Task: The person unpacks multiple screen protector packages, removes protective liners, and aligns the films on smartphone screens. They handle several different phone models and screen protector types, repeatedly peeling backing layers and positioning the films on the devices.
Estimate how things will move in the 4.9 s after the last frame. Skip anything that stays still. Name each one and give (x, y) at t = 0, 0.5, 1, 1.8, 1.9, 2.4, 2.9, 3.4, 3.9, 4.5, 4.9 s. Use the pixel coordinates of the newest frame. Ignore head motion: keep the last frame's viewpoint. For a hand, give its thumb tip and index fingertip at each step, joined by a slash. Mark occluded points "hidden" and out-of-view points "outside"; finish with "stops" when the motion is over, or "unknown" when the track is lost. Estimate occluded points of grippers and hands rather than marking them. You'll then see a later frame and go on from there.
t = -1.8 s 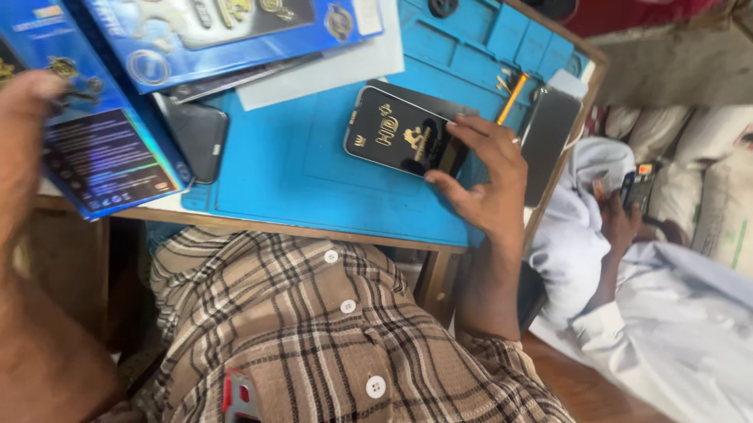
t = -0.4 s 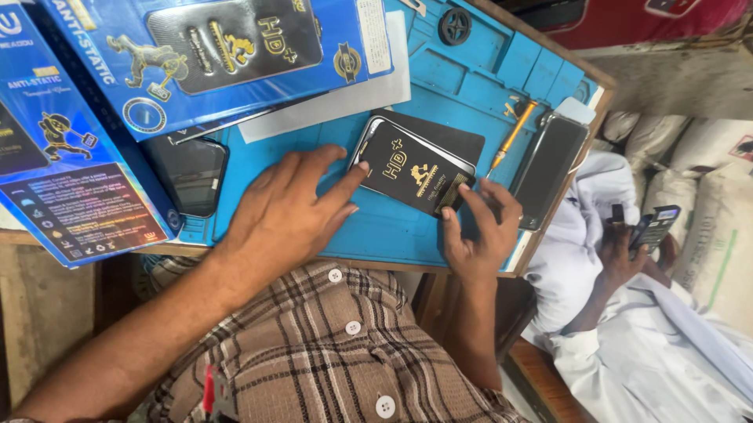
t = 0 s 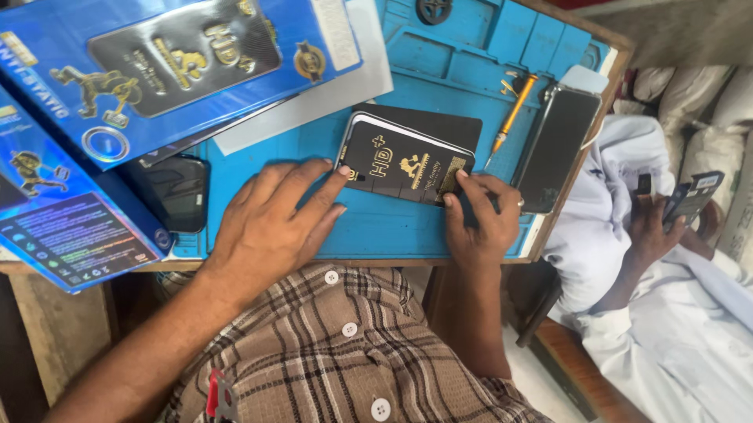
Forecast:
black HD+ screen protector: (406, 165) (404, 159) (404, 152) (438, 159) (445, 145) (475, 140) (256, 49) outside outside outside (49, 80)
blue screen protector box with dark text panel: (53, 188) (53, 188) (53, 188) (77, 171) (66, 173) (60, 251) outside stops
white protective sleeve: hidden hidden hidden outside outside outside (87, 101) (196, 135) (208, 139) (203, 129) (173, 124)
left hand: (339, 212)/(344, 170) (337, 204)/(342, 162) (338, 195)/(342, 153) (111, 156)/outside (91, 140)/outside (28, 72)/outside (37, 181)/outside (132, 181)/(147, 163) (152, 184)/(147, 163) (143, 182)/(150, 161) (126, 157)/(131, 134)
right hand: (443, 192)/(461, 176) (443, 186)/(461, 168) (443, 180)/(462, 163) (427, 191)/(459, 124) (441, 178)/(476, 133) (459, 191)/(551, 68) (258, 124)/outside outside (188, 56)/outside (192, 27)/outside (175, 198)/(85, 41)

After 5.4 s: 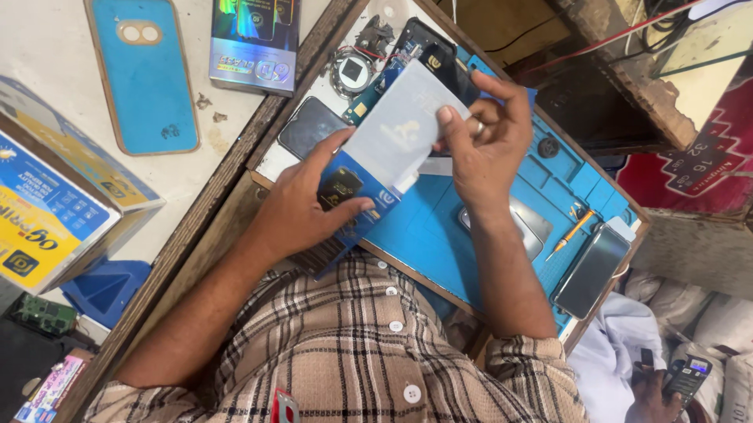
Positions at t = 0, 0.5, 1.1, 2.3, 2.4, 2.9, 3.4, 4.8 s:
blue screen protector box with dark text panel: (339, 209) (379, 186) (390, 220) (472, 120) (435, 133) (295, 76) (192, 39) (192, 39)
holographic 6D screen protector box: (255, 38) (255, 38) (255, 38) (272, 13) outside (272, 57) (325, 144) (291, 40)
left hand: (371, 203)/(349, 126) (395, 181)/(362, 112) (411, 206)/(402, 171) (294, 26)/outside (282, 21)/outside (259, 105)/outside (277, 64)/(367, 100) (246, 64)/(338, 20)
right hand: (445, 109)/(479, 78) (399, 176)/(404, 154) (437, 177)/(455, 176) (529, 151)/(565, 107) (495, 149)/(537, 87) (315, 138)/(323, 75) (411, 126)/(403, 72) (363, 135)/(377, 124)

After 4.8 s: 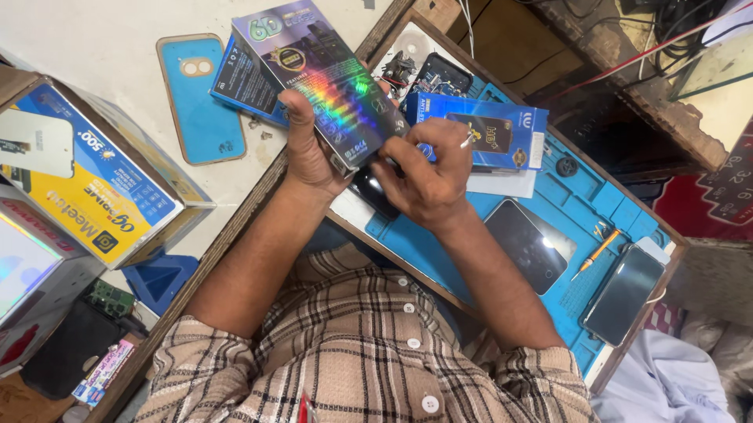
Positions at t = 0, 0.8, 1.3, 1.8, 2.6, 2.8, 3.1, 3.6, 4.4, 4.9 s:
holographic 6D screen protector box: (320, 85) (323, 76) (321, 78) (296, 69) (317, 73) (316, 75) (284, 60) (266, 59) (241, 80) (241, 80)
white protective sleeve: hidden hidden hidden hidden (366, 147) (366, 145) (363, 130) (357, 137) (445, 216) (488, 261)
black 6D screen protector: hidden hidden hidden hidden hidden hidden hidden hidden (413, 156) (443, 197)
left hand: (283, 104)/(360, 68) (258, 85)/(356, 59) (258, 80)/(351, 69) (230, 84)/(328, 64) (286, 67)/(361, 66) (274, 61)/(349, 61) (282, 59)/(317, 52) (297, 86)/(287, 64) (375, 174)/(372, 144) (420, 194)/(414, 199)
right hand: (380, 163)/(391, 152) (354, 170)/(372, 180) (367, 159)/(372, 165) (371, 164)/(368, 151) (378, 148)/(365, 138) (385, 155)/(369, 149) (395, 151)/(383, 147) (394, 158)/(398, 165) (461, 252)/(491, 268) (523, 311)/(528, 305)

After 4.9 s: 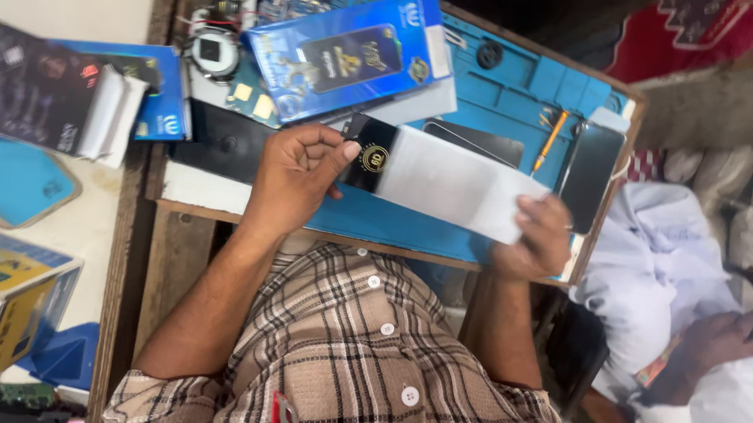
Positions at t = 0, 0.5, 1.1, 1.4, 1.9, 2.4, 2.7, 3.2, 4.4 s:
white protective sleeve: (465, 188) (472, 277) (471, 262) (466, 263) (464, 265) (483, 259) (503, 249) (462, 212) (393, 200)
black 6D screen protector: (371, 155) (458, 163) (479, 163) (474, 166) (468, 168) (468, 165) (468, 165) (468, 165) (510, 151)
left hand: (354, 148)/(353, 153) (397, 157)/(388, 140) (408, 192)/(408, 127) (403, 195)/(404, 128) (397, 200)/(410, 126) (391, 208)/(400, 127) (414, 275)/(427, 207) (425, 225)/(436, 213) (394, 185)/(389, 154)
right hand: (515, 234)/(521, 223) (471, 238)/(496, 217) (476, 219)/(492, 200) (475, 219)/(492, 201) (472, 221)/(488, 203) (505, 237)/(507, 217) (563, 238)/(559, 229) (495, 240)/(496, 236) (517, 154)/(544, 133)

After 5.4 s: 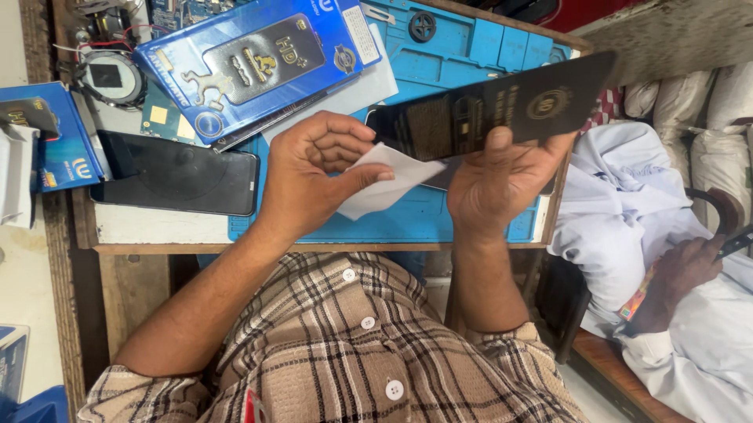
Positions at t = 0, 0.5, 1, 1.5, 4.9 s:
holographic 6D screen protector box: (14, 174) (14, 174) (14, 174) outside hidden
white protective sleeve: (386, 182) (404, 184) (389, 184) (314, 133) hidden
black 6D screen protector: (494, 112) (524, 117) (359, 155) (207, 190) hidden
left hand: (384, 169)/(371, 137) (399, 166)/(389, 135) (409, 155)/(406, 119) (10, 179)/outside unknown
right hand: (506, 133)/(568, 89) (517, 138)/(647, 87) (419, 185)/(451, 154) (377, 127)/(363, 96) outside

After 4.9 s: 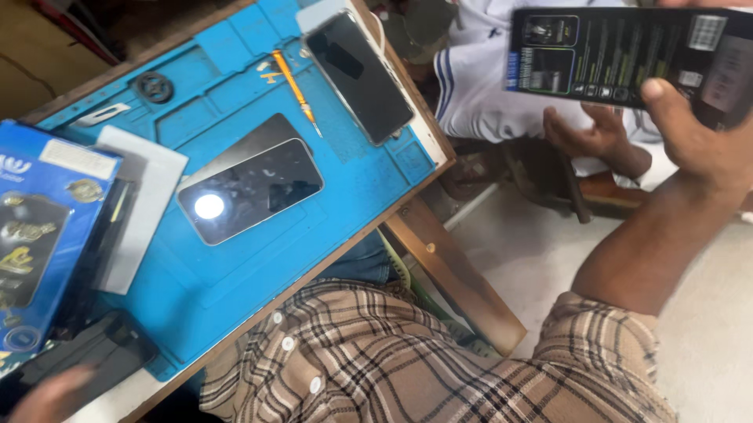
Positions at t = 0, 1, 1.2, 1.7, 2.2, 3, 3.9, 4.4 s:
black Treams screen protector box: (629, 59) (209, 146) (191, 165) (189, 167) (151, 319) (144, 326) (123, 356) outside
bunch of white-sleeved screen protectors: hidden hidden hidden hidden (256, 203) (255, 196) (300, 147) (155, 308)
right hand: (629, 89)/(684, 29) (318, 171)/(311, 129) (334, 179)/(310, 140) (317, 180)/(309, 165) (266, 201)/(259, 163) (260, 200)/(248, 158) (346, 168)/(372, 127) (265, 310)/(242, 317)

